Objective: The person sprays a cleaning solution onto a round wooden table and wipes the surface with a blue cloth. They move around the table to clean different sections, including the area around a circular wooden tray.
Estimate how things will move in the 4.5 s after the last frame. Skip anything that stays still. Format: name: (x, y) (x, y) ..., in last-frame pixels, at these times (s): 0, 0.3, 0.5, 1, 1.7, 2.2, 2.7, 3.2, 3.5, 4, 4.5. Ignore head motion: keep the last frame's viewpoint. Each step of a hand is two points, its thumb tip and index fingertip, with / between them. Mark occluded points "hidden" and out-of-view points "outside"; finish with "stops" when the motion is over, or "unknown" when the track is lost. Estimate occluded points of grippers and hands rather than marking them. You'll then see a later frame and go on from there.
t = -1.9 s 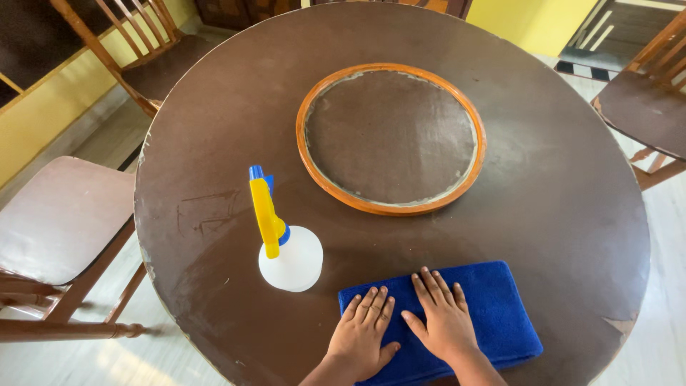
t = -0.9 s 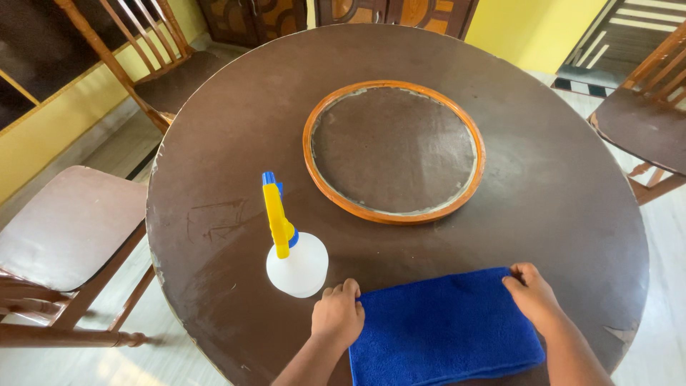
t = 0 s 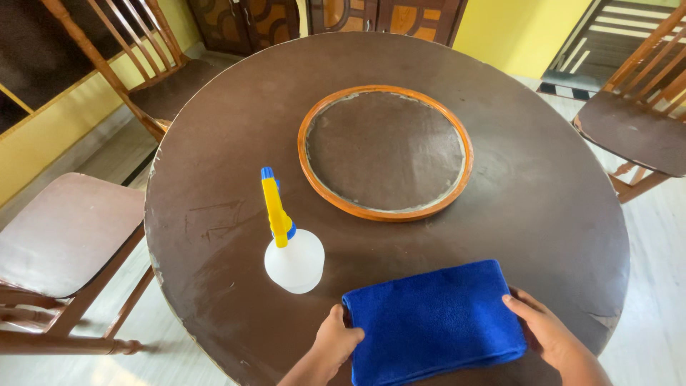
blue cloth: (433, 321) (424, 316) (411, 318) (406, 319) (391, 318) (407, 318) (395, 328) (389, 327) (394, 326) (409, 313) (527, 321)
left hand: (359, 334)/(353, 319) (394, 302)/(382, 277) (410, 297)/(396, 263) (406, 298)/(392, 260) (407, 307)/(386, 261) (377, 301)/(381, 272) (357, 320)/(343, 288) (343, 318)/(339, 296) (301, 297)/(280, 283) (307, 237)/(266, 205) (307, 245)/(285, 224)
right hand: (507, 298)/(498, 291) (450, 301)/(453, 273) (422, 312)/(420, 270) (416, 309)/(415, 266) (424, 316)/(410, 279) (469, 295)/(423, 300) (428, 314)/(441, 292) (378, 339)/(392, 298) (365, 334)/(373, 294) (380, 318)/(390, 280) (497, 307)/(526, 286)

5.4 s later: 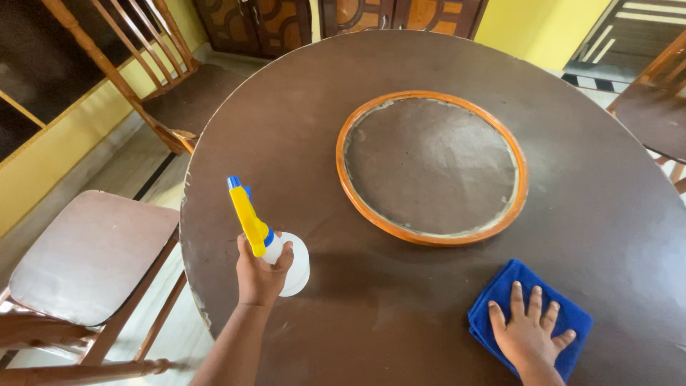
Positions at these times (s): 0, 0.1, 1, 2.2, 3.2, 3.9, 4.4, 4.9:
blue cloth: (530, 320) (501, 313) (321, 299) (463, 360) outside outside outside (450, 376)
white spray bottle with yellow and blue trigger: (269, 244) (257, 230) (246, 205) (250, 301) (257, 315) (257, 313) (257, 317) (253, 293)
left hand: (290, 245)/(260, 230) (275, 229)/(245, 214) (255, 207)/(240, 193) (264, 316)/(256, 296) (274, 332)/(261, 307) (275, 328)/(262, 304) (271, 328)/(259, 306) (260, 311)/(251, 274)
right hand: (492, 305)/(519, 285) (465, 299)/(490, 277) (288, 308)/(298, 268) (426, 354)/(449, 323) outside/(376, 380) outside/(524, 374) outside/(513, 365) (416, 364)/(443, 341)

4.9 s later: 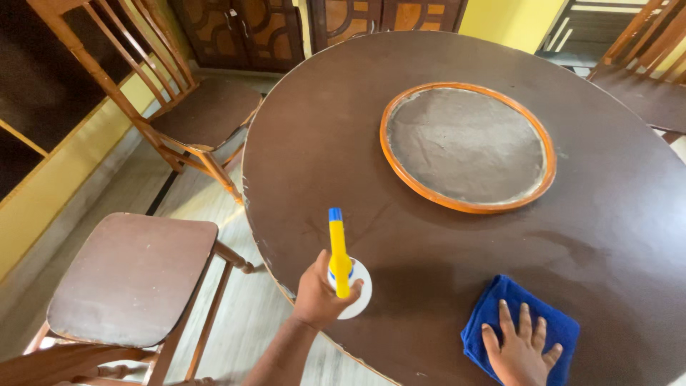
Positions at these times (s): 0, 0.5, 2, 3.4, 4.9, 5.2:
blue cloth: (520, 332) (487, 319) (340, 311) (423, 273) (405, 251) (390, 242)
white spray bottle with yellow and blue trigger: (343, 274) (326, 267) (299, 202) (268, 166) (275, 129) (281, 120)
left hand: (361, 286)/(343, 255) (333, 277)/(328, 215) (315, 203)/(298, 193) (283, 169)/(270, 158) (287, 134)/(282, 123) (291, 127)/(289, 114)
right hand: (485, 328)/(505, 303) (455, 315)/(477, 289) (311, 334)/(314, 298) (397, 267)/(421, 248) (382, 227)/(412, 221) (370, 215)/(395, 208)

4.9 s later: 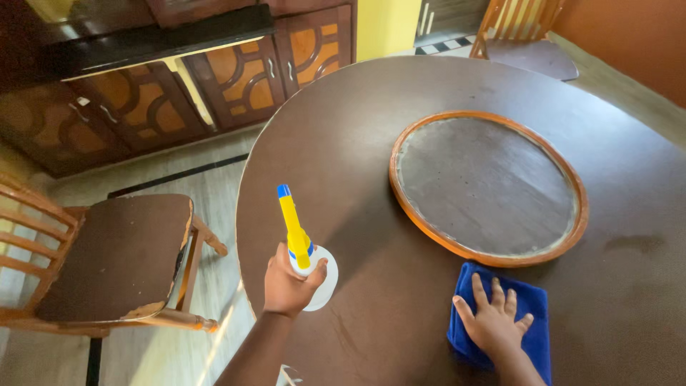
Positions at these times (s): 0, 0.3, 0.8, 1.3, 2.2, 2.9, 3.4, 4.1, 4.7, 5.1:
blue cloth: (499, 320) (484, 319) (444, 303) (390, 331) (539, 345) outside outside outside stops
white spray bottle with yellow and blue trigger: (304, 259) (304, 243) (317, 227) (318, 238) (315, 286) (324, 293) (324, 291) (357, 294) (371, 354) (374, 355)
left hand: (327, 262)/(309, 247) (324, 246)/(308, 229) (334, 235)/(318, 216) (334, 239)/(321, 223) (337, 294)/(324, 275) (344, 296)/(328, 271) (344, 296)/(324, 271) (382, 290)/(366, 224) (420, 384)/(447, 342) outside/(447, 352)
right hand: (455, 301)/(479, 276) (440, 295)/(458, 272) (397, 287)/(414, 261) (346, 345)/(346, 307) (493, 323)/(512, 299) outside/(462, 349) outside outside/(571, 382) stops

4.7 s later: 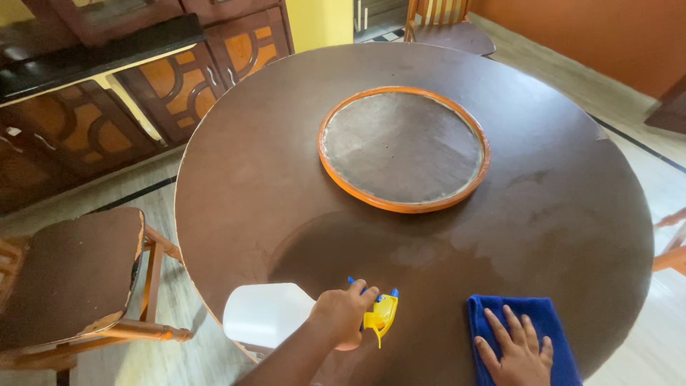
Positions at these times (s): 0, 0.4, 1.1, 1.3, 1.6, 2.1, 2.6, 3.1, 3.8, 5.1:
blue cloth: (521, 341) (520, 341) (505, 337) (475, 338) (438, 337) (373, 357) (481, 365) (454, 337) (414, 267) (478, 254)
white spray bottle with yellow and blue trigger: (305, 315) (308, 315) (297, 256) (283, 244) (294, 244) (299, 241) (298, 240) (301, 236) (315, 212) (326, 198)
left hand: (352, 332)/(372, 292) (352, 336)/(373, 300) (324, 244)/(313, 198) (299, 231)/(278, 186) (313, 248)/(301, 223) (316, 245)/(306, 227) (314, 243)/(306, 230) (316, 238)/(304, 223) (330, 214)/(320, 202) (339, 203)/(333, 191)
right hand: (479, 341)/(490, 310) (478, 339)/(489, 310) (463, 340)/(472, 309) (431, 345)/(434, 308) (396, 357)/(392, 320) outside/(330, 381) outside/(438, 378) (414, 360)/(407, 328) (375, 260)/(383, 237) (439, 243)/(450, 220)

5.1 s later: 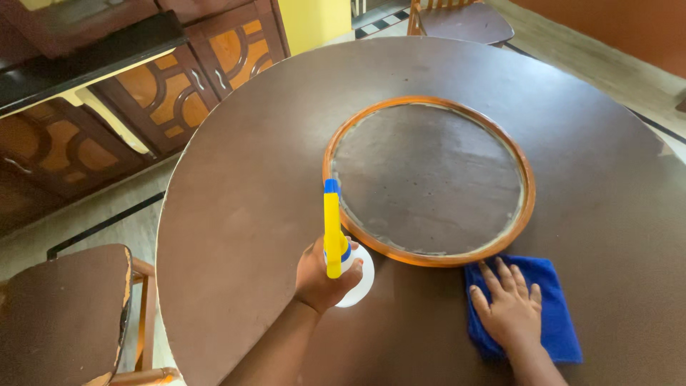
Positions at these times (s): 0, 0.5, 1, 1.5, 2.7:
blue cloth: (522, 308) (554, 285) (550, 321) outside outside
white spray bottle with yellow and blue trigger: (342, 256) (345, 253) (343, 253) (352, 296) (358, 359)
left hand: (359, 264)/(350, 245) (361, 262)/(354, 243) (360, 259)/(351, 241) (372, 304)/(361, 281) (385, 367)/(364, 336)
right hand: (474, 290)/(486, 261) (510, 258)/(526, 235) (497, 304)/(512, 275) (586, 364)/(612, 340) outside

